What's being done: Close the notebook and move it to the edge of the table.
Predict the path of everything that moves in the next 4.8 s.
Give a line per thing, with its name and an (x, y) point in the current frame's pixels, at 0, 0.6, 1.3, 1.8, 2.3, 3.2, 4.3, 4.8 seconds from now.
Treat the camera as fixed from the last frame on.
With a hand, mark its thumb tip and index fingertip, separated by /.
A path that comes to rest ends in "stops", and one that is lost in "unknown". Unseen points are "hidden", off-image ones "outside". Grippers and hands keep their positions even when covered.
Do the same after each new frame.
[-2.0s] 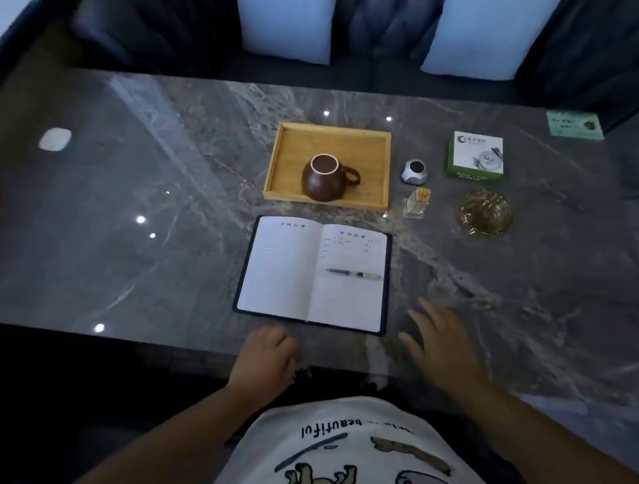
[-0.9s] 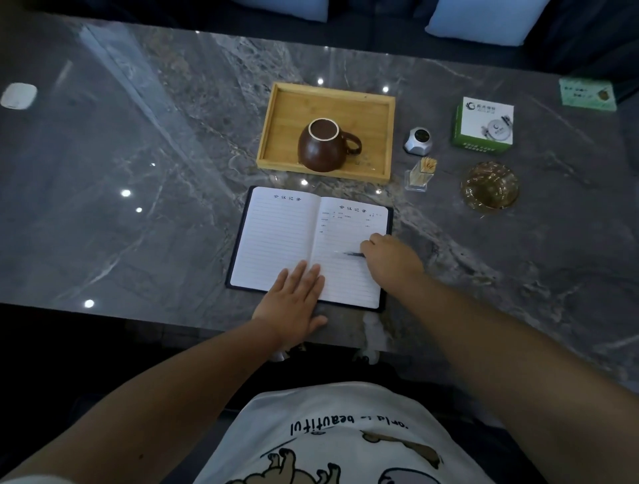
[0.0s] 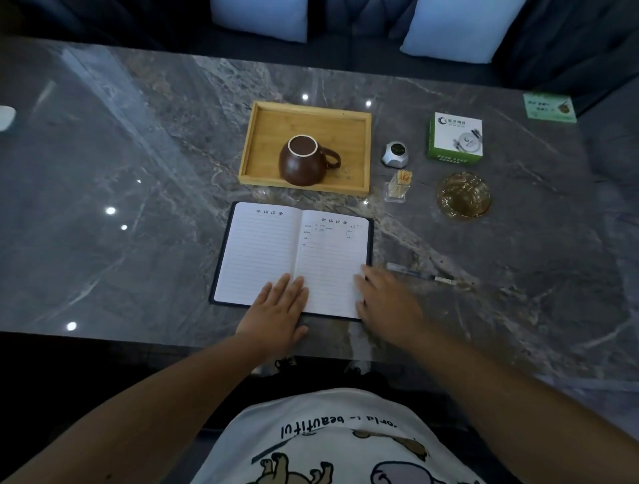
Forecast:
black notebook: (295, 259) (296, 259) (332, 259) (325, 268) (328, 269) stops
left hand: (308, 323)/(305, 283) (232, 259)/(213, 267) (335, 252)/(324, 235) (357, 291)/(338, 254) (322, 332)/(323, 277) (369, 264)/(335, 255) (363, 269)/(343, 278) (347, 265)/(331, 269)
right hand: (359, 302)/(358, 277) (351, 313)/(347, 282) (375, 311)/(369, 282) (390, 325)/(381, 289) (391, 328)/(381, 291) (430, 282)/(428, 276) (426, 287)/(432, 285) (424, 286)/(433, 288)

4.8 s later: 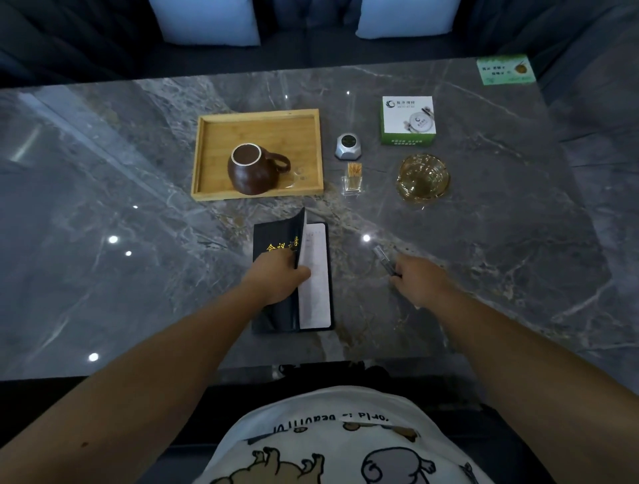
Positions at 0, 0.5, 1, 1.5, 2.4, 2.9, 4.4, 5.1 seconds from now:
clear pen: (392, 271) (396, 276) (396, 278) (299, 256) (258, 281) (252, 282) hidden hidden
black notebook: (292, 274) (267, 278) (252, 278) (253, 278) (251, 277) (248, 277) (287, 271) (295, 272)
left hand: (303, 269)/(287, 276) (227, 265)/(231, 271) (177, 283)/(186, 282) (179, 286)/(191, 283) (180, 284)/(191, 282) (177, 285)/(190, 284) (288, 257)/(274, 239) (320, 281)/(306, 250)
right hand: (391, 277)/(399, 277) (393, 277)/(401, 277) (395, 279)/(404, 284) (299, 255)/(299, 263) (251, 274)/(265, 279) (250, 272)/(259, 285) (334, 283)/(342, 249) (339, 287)/(342, 249)

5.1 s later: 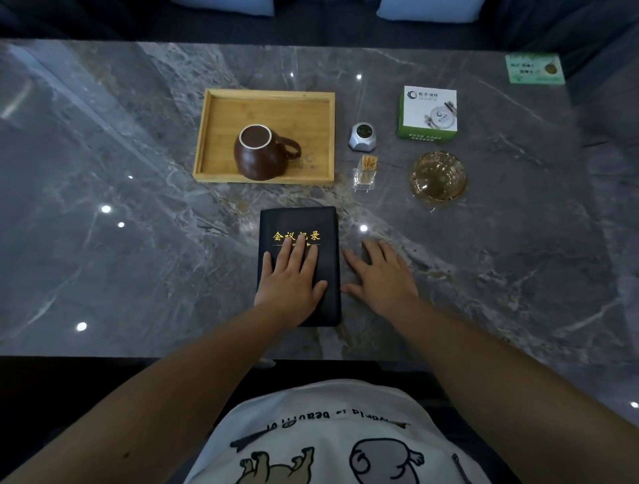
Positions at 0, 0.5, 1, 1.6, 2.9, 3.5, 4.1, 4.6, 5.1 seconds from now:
black notebook: (299, 265) (299, 265) (299, 267) (299, 268) (49, 281) outside outside outside outside
left hand: (324, 277)/(311, 243) (323, 281)/(310, 247) (267, 269)/(261, 255) (273, 267)/(278, 273) outside outside outside outside outside
right hand: (343, 285)/(348, 245) (351, 263)/(354, 250) (334, 267)/(351, 282) (336, 268)/(334, 275) (56, 275)/(63, 283) outside outside outside outside

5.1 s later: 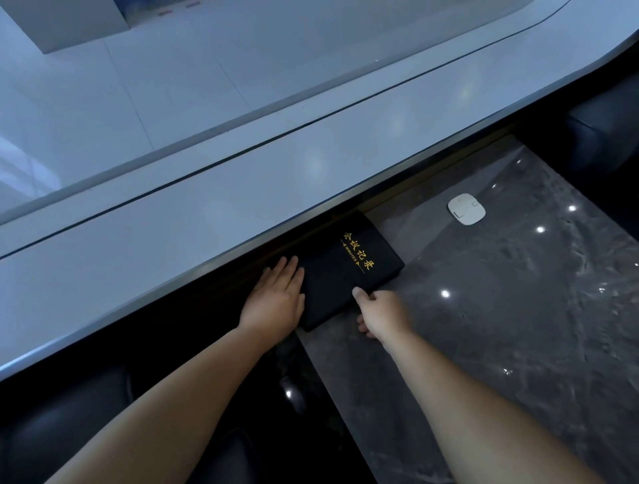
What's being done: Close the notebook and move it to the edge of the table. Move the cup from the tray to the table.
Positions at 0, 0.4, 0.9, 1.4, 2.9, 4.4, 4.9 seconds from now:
left hand: (302, 293)/(298, 267) (348, 316)/(347, 281) (504, 478)/(525, 423) outside outside outside outside
right hand: (356, 288)/(359, 311) (401, 341)/(417, 319) outside outside outside outside outside

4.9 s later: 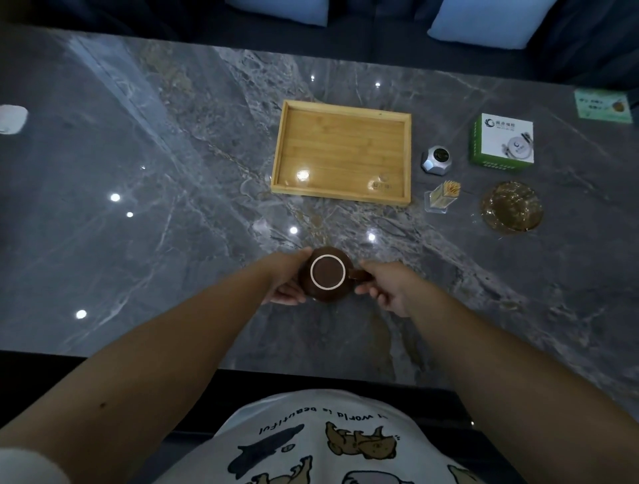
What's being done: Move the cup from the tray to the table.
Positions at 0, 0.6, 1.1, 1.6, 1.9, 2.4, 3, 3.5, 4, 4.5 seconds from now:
brown cup with white interior: (326, 274) (324, 278) (324, 284) (324, 284) (337, 284) (487, 314) outside outside stops
left hand: (313, 247)/(307, 279) (301, 307)/(306, 255) (302, 315)/(304, 260) (304, 315)/(306, 264) (315, 311)/(327, 265) (461, 330)/(484, 288) outside outside outside (603, 357)/(590, 329)
right hand: (362, 260)/(358, 276) (351, 296)/(358, 288) (349, 299)/(357, 292) (347, 287)/(357, 294) (363, 286)/(368, 296) (507, 333)/(508, 345) outside outside outside outside

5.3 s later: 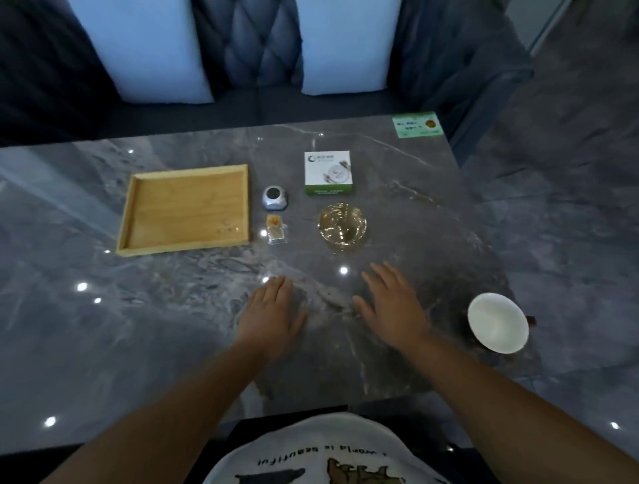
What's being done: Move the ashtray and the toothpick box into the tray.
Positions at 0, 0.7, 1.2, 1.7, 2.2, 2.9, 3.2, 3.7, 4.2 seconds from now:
amber glass ashtray: (342, 225) (342, 225) (342, 225) (341, 224) (330, 221) (226, 218) (218, 214) stops
clear toothpick box: (276, 228) (276, 228) (276, 228) (277, 229) (262, 222) (139, 231) (133, 229) stops
left hand: (305, 307)/(287, 277) (263, 266)/(255, 238) (276, 239)/(267, 209) (279, 233)/(271, 222) (262, 228)/(255, 215) (141, 239)/(131, 225) (137, 235)/(128, 224) (133, 240)/(129, 226) (133, 242)/(131, 229)
right hand: (358, 298)/(367, 273) (305, 265)/(324, 245) (310, 240)/(343, 213) (316, 239)/(348, 212) (310, 238)/(335, 211) (209, 239)/(231, 207) (200, 236)/(222, 203) (202, 238)/(223, 203) (209, 241)/(226, 200)

